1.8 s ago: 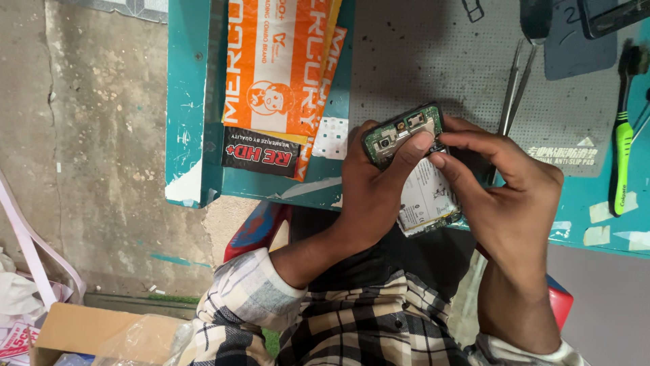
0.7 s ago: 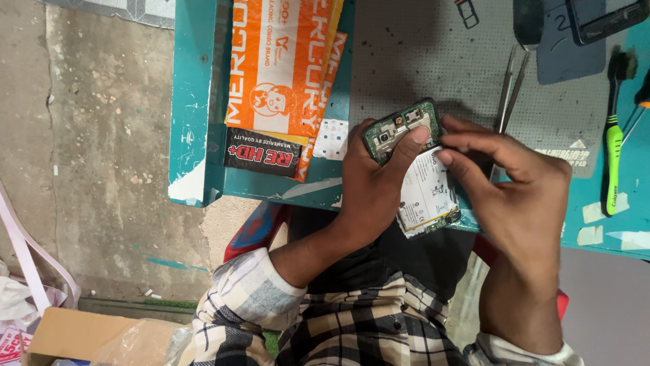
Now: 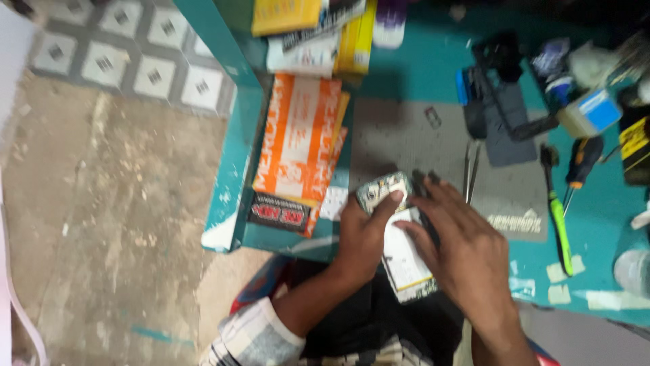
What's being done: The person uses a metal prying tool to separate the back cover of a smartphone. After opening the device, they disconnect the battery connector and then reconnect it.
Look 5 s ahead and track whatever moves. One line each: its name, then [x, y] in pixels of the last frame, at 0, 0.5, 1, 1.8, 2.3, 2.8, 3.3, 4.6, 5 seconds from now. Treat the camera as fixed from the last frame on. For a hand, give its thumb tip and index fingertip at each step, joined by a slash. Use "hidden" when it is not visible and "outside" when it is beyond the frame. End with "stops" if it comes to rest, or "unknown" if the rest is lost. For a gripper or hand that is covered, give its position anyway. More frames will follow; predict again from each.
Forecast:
opened smartphone with white battery: [400, 239] [395, 234] [401, 236] [405, 236] [407, 235] [405, 239] [383, 269] [443, 267] [421, 266]
left hand: [399, 196]/[402, 194] [392, 191]/[394, 186] [401, 199]/[401, 199] [408, 205]/[400, 207] [409, 207]/[402, 204] [396, 207]/[383, 212] [342, 245]/[343, 241] [388, 214]/[397, 203] [389, 194]/[390, 188]
right hand: [402, 226]/[417, 200] [404, 219]/[415, 199] [427, 215]/[436, 197] [426, 208]/[430, 200] [433, 203]/[437, 198] [435, 212]/[437, 204] [425, 268]/[423, 235] [469, 264]/[469, 242] [442, 270]/[450, 241]

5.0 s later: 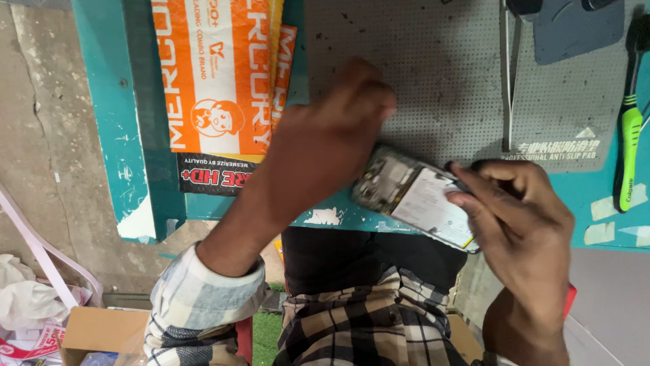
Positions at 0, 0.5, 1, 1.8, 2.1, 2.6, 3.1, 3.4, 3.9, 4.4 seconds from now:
opened smartphone with white battery: [425, 199] [413, 208] [416, 212] stops
left hand: [381, 117]/[380, 111] [401, 160]/[393, 153] [402, 162]/[395, 157] [406, 161]/[396, 154] [405, 160]/[394, 153] [409, 169]/[397, 162] stops
right hand: [450, 201]/[463, 167] [425, 193]/[435, 163] [423, 181]/[435, 168] [422, 185]/[434, 178] [429, 182]/[439, 178] stops

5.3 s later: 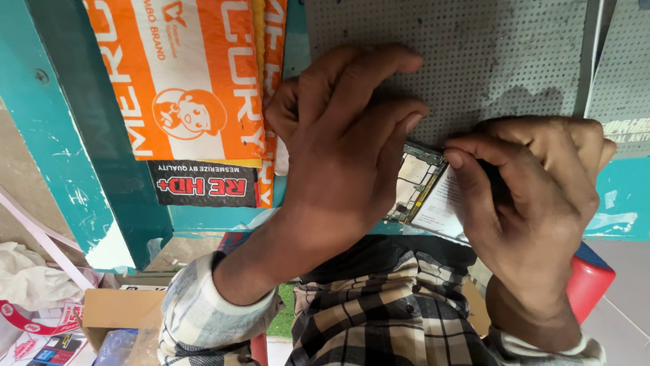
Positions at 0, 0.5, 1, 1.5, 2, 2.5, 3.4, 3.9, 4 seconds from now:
opened smartphone with white battery: [437, 198] [437, 197] [435, 199] [427, 190] [427, 189] [430, 193] [431, 202] stops
left hand: [415, 122]/[417, 109] [425, 146]/[419, 117] [404, 124]/[392, 117] [400, 103]/[384, 82] [387, 116]/[397, 109] [427, 158]/[433, 142] [415, 149]/[412, 149] [417, 152]/[418, 141] [417, 150]/[416, 143]

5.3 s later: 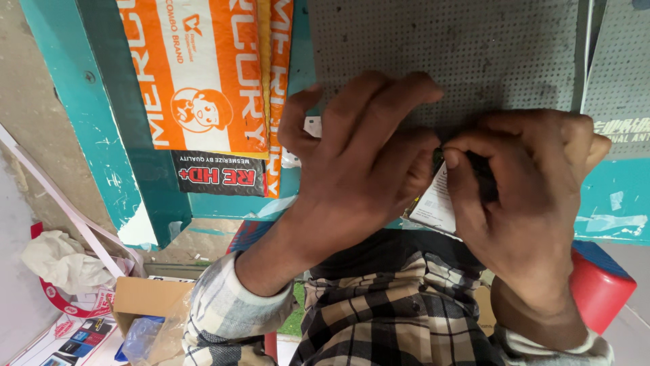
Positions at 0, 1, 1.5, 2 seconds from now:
opened smartphone with white battery: [435, 199] [435, 198] [439, 196] [443, 177]
left hand: [417, 140]/[419, 137] [422, 149]/[431, 134] [435, 151]/[443, 124] [446, 131]/[424, 137]
right hand: [447, 154]/[460, 155] [447, 154]/[460, 154] [456, 149]/[466, 148] [454, 129]/[466, 120]

